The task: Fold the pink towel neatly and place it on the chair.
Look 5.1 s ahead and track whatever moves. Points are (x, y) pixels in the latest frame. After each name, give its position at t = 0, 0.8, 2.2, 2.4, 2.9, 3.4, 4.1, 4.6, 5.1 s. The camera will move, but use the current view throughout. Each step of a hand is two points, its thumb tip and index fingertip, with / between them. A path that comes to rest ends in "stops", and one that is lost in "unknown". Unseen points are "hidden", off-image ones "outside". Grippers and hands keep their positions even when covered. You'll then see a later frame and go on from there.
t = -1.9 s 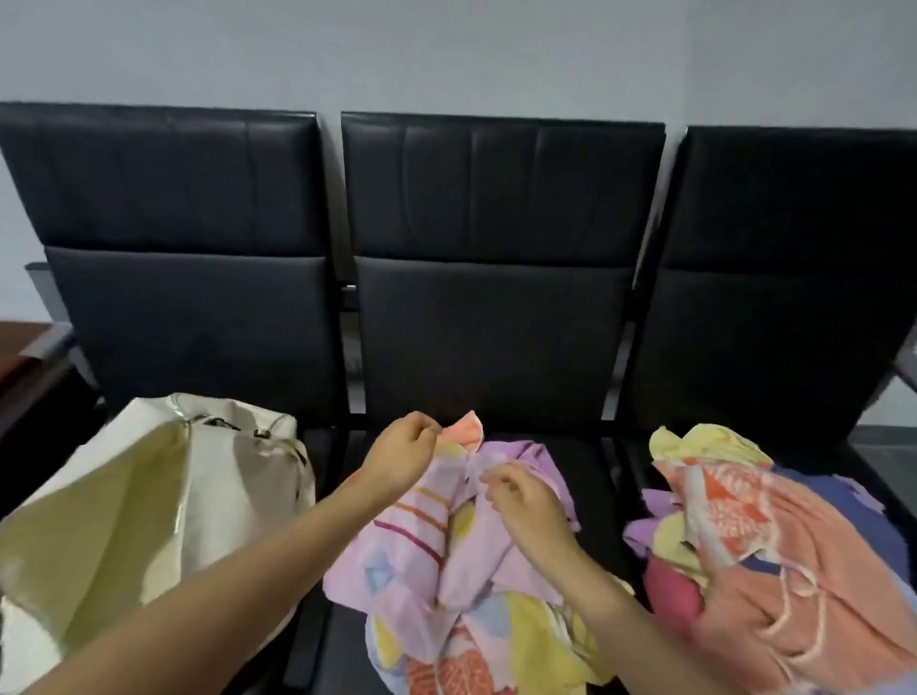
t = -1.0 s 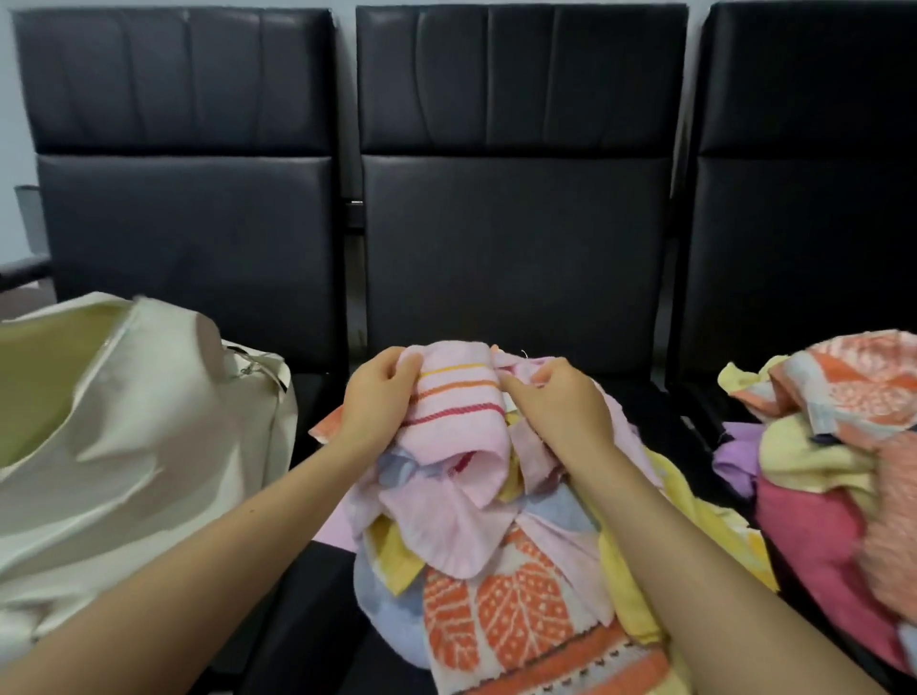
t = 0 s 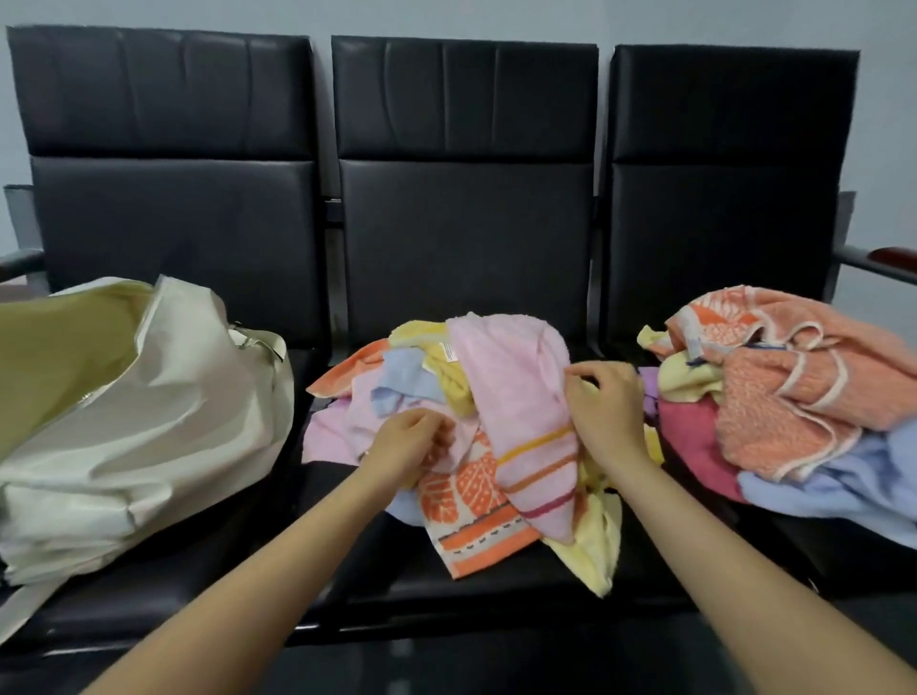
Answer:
pink striped towel: (519, 408) (531, 395) (504, 479) (506, 484) (507, 488) (484, 471) (495, 477) (463, 481) (463, 502)
left hand: (435, 418)/(454, 431) (459, 363)/(487, 381) (363, 458)/(358, 470) (403, 454)/(402, 455) (480, 361)/(472, 401) (343, 366)/(349, 376) (461, 371)/(421, 393) (354, 385)/(342, 403) (391, 393)/(402, 405)
right hand: (573, 379)/(561, 376) (556, 313)/(532, 318) (649, 404)/(646, 412) (644, 455)/(652, 463) (506, 352)/(502, 369) (626, 394)/(625, 395) (518, 381)/(521, 396) (559, 344)/(558, 350) (491, 412)/(521, 457)

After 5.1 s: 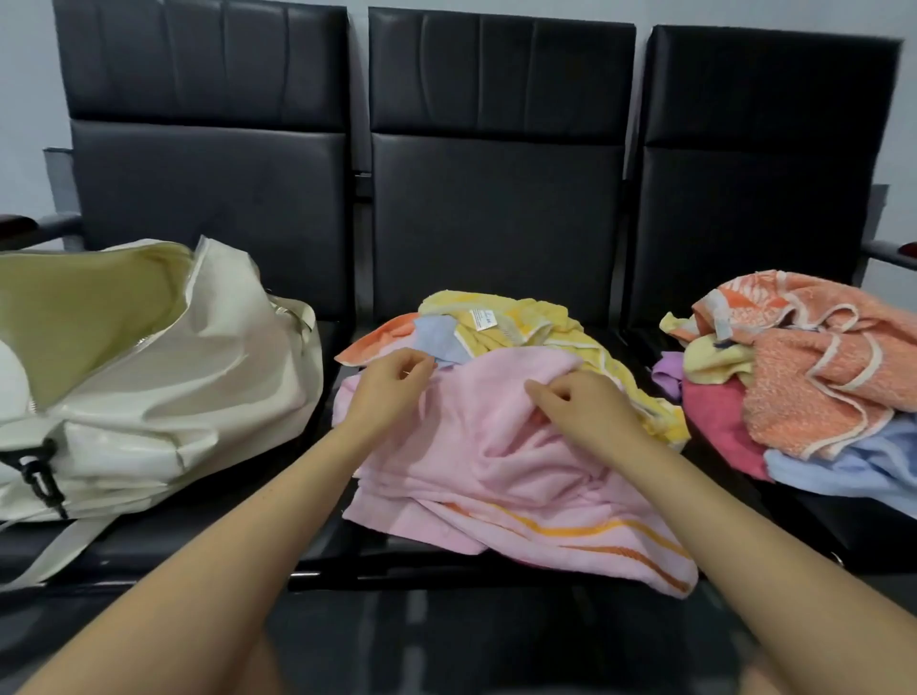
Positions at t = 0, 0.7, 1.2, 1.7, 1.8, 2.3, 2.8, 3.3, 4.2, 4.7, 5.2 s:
pink striped towel: (499, 461) (507, 443) (524, 451) (516, 453) (517, 446) (511, 413) (515, 425) (515, 425) (501, 409) (504, 404) (513, 400)
left hand: (427, 359)/(436, 371) (458, 330)/(477, 337) (523, 349)/(538, 356) (431, 343)/(429, 359) (414, 324)/(436, 329) (385, 283)/(393, 289) (402, 305)/(382, 292) (501, 455)/(488, 470) (464, 430)/(459, 450) (473, 379)/(467, 396) (402, 341)/(376, 374)
right hand: (526, 379)/(554, 423) (541, 339)/(538, 348) (534, 335)/(524, 330) (589, 358)/(608, 384) (590, 350)/(599, 368) (629, 284)/(627, 281) (609, 333)/(615, 327) (540, 459)/(545, 465) (492, 474)/(517, 444) (574, 366)/(548, 363) (624, 372)/(635, 400)

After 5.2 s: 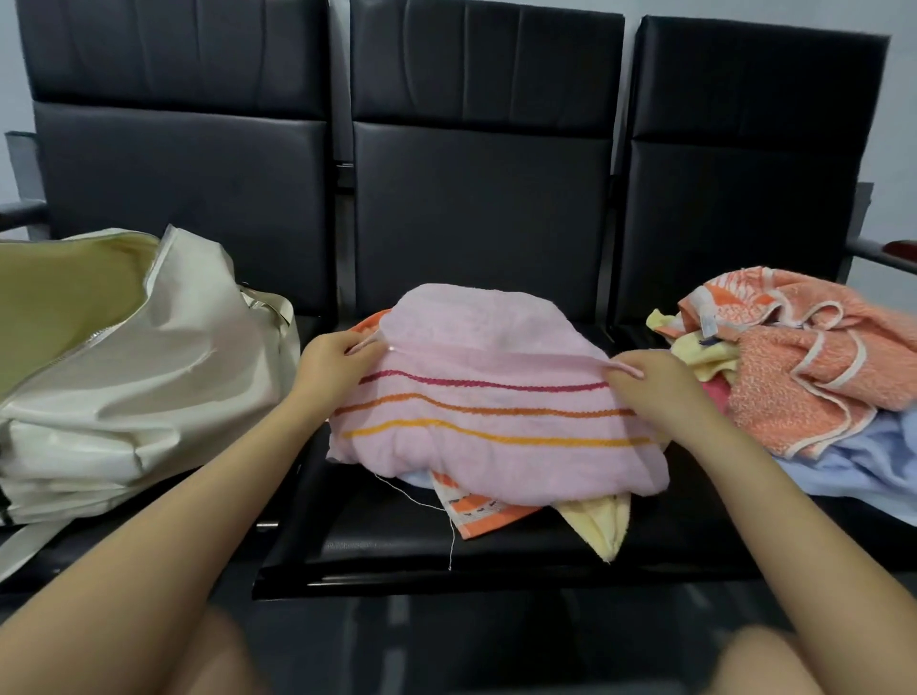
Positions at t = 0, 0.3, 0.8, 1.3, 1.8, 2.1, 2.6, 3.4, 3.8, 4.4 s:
pink striped towel: (494, 398) (496, 398) (488, 397) (494, 420) (505, 458) (507, 436) (515, 427) (501, 440) (499, 444) (501, 373)
left hand: (381, 337)/(353, 371) (394, 334)/(403, 357) (376, 335)/(368, 358) (380, 373)/(366, 397) (383, 419)/(356, 445) (375, 342)/(363, 364) (409, 327)/(402, 356) (419, 363)/(390, 389) (401, 376)/(376, 401) (330, 205)/(342, 210)
right hand: (608, 369)/(618, 398) (614, 358)/(608, 365) (585, 361)/(582, 385) (621, 409)/(620, 412) (660, 440)/(652, 453) (677, 363)/(656, 374) (654, 366)/(650, 390) (611, 373)/(606, 378) (609, 404)/(605, 405) (716, 238)/(716, 246)

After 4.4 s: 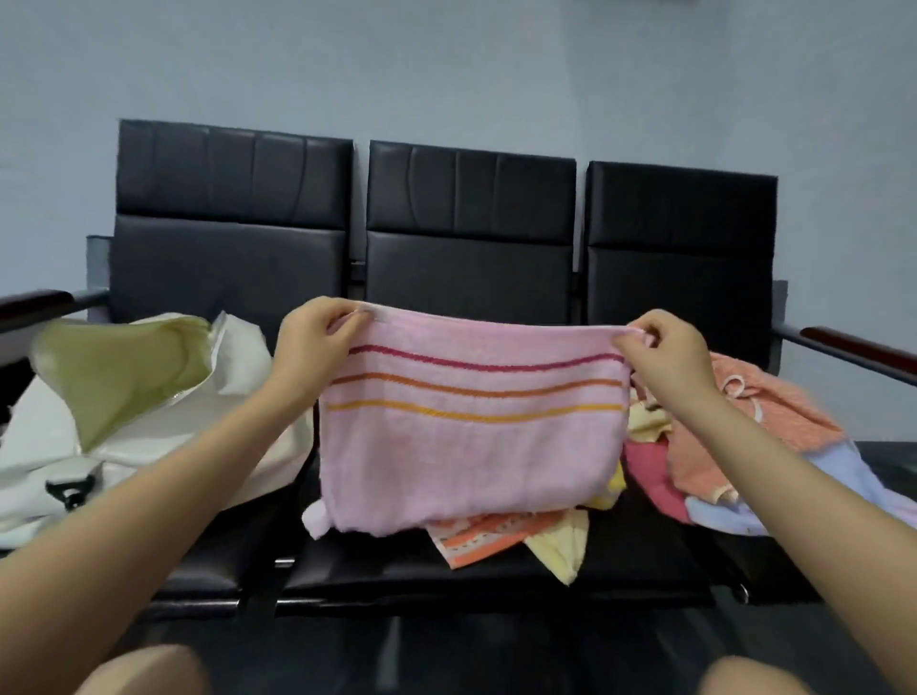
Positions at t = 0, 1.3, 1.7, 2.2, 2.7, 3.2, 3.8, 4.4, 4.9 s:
pink striped towel: (473, 423) (469, 487) (467, 488) (468, 481) (468, 481) (468, 481) (472, 479) (462, 445) (469, 452)
left hand: (361, 311)/(368, 314) (381, 367)/(383, 376) (397, 381)/(400, 394) (365, 388)/(365, 404) (407, 507)/(409, 497) (413, 601)/(405, 542) (430, 568)/(431, 561) (396, 484)/(370, 482) (353, 460)/(376, 456)
right hand: (619, 334)/(621, 340) (557, 372)/(547, 371) (523, 390)/(520, 390) (567, 412)/(570, 403) (581, 520)/(590, 529) (611, 533)/(634, 550) (490, 600)/(480, 546) (572, 494)/(545, 485) (612, 474)/(605, 498)

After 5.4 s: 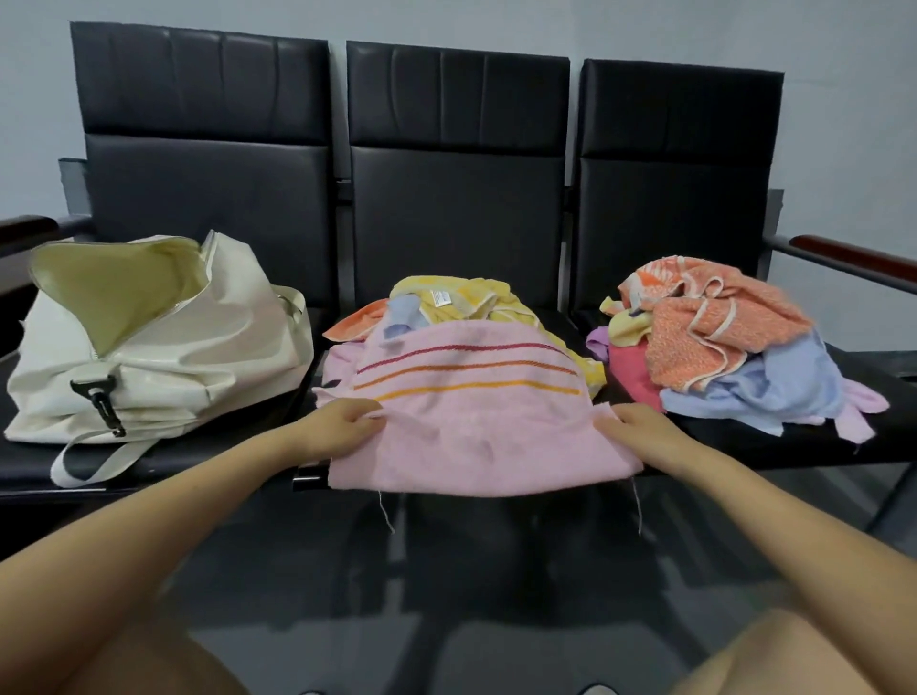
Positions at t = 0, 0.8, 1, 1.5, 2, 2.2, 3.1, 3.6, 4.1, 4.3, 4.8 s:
pink striped towel: (477, 413) (469, 377) (465, 386) (465, 385) (472, 376) (473, 376) (440, 387) (445, 383) (431, 378) (408, 374) (377, 387)
left hand: (380, 416)/(380, 434) (364, 323)/(376, 335) (370, 356)/(369, 350) (374, 362)/(355, 371) (449, 378)/(448, 354) (447, 382)/(450, 354) (458, 356)/(434, 367) (434, 324)/(437, 341) (411, 341)/(398, 329) (391, 326)/(415, 346) (362, 361)/(356, 385)
right hand: (598, 420)/(591, 435) (568, 318)/(563, 334) (550, 336)/(554, 349) (552, 357)/(562, 371) (565, 350)/(572, 349) (567, 342)/(574, 347) (488, 352)/(479, 338) (480, 367)/(497, 345) (460, 346)/(465, 344) (428, 330)/(409, 340) (380, 387)/(401, 391)

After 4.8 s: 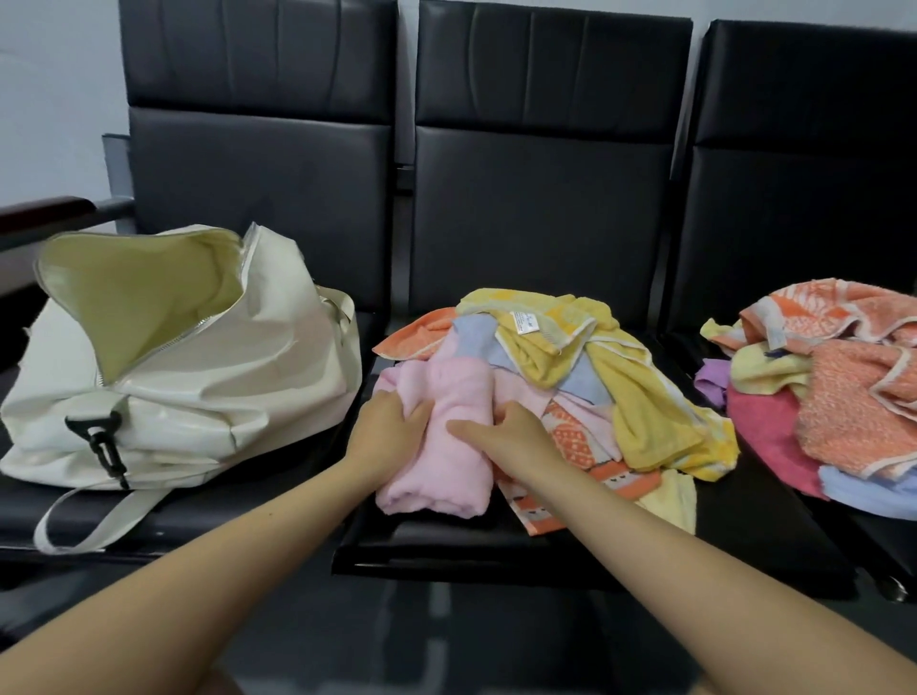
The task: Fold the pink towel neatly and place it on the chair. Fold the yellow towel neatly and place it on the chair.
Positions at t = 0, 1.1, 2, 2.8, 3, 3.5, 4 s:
pink striped towel: (441, 437) (633, 215) (591, 314) (656, 311) stops
yellow towel with white trim: (587, 361) (587, 361) (587, 361) (558, 352) (598, 334) (569, 414) (555, 399)
left hand: (423, 399)/(413, 428) (591, 213)/(575, 204) (541, 296)/(530, 290) (465, 315)/(474, 320) (433, 302)/(444, 313) (506, 320)/(492, 335) (455, 264)/(462, 287)
right hand: (446, 440)/(470, 442) (645, 254)/(636, 248) (615, 308)/(635, 315) (570, 322)/(579, 345) (636, 261)/(602, 262) (569, 394)/(578, 425) (591, 349)/(576, 344)

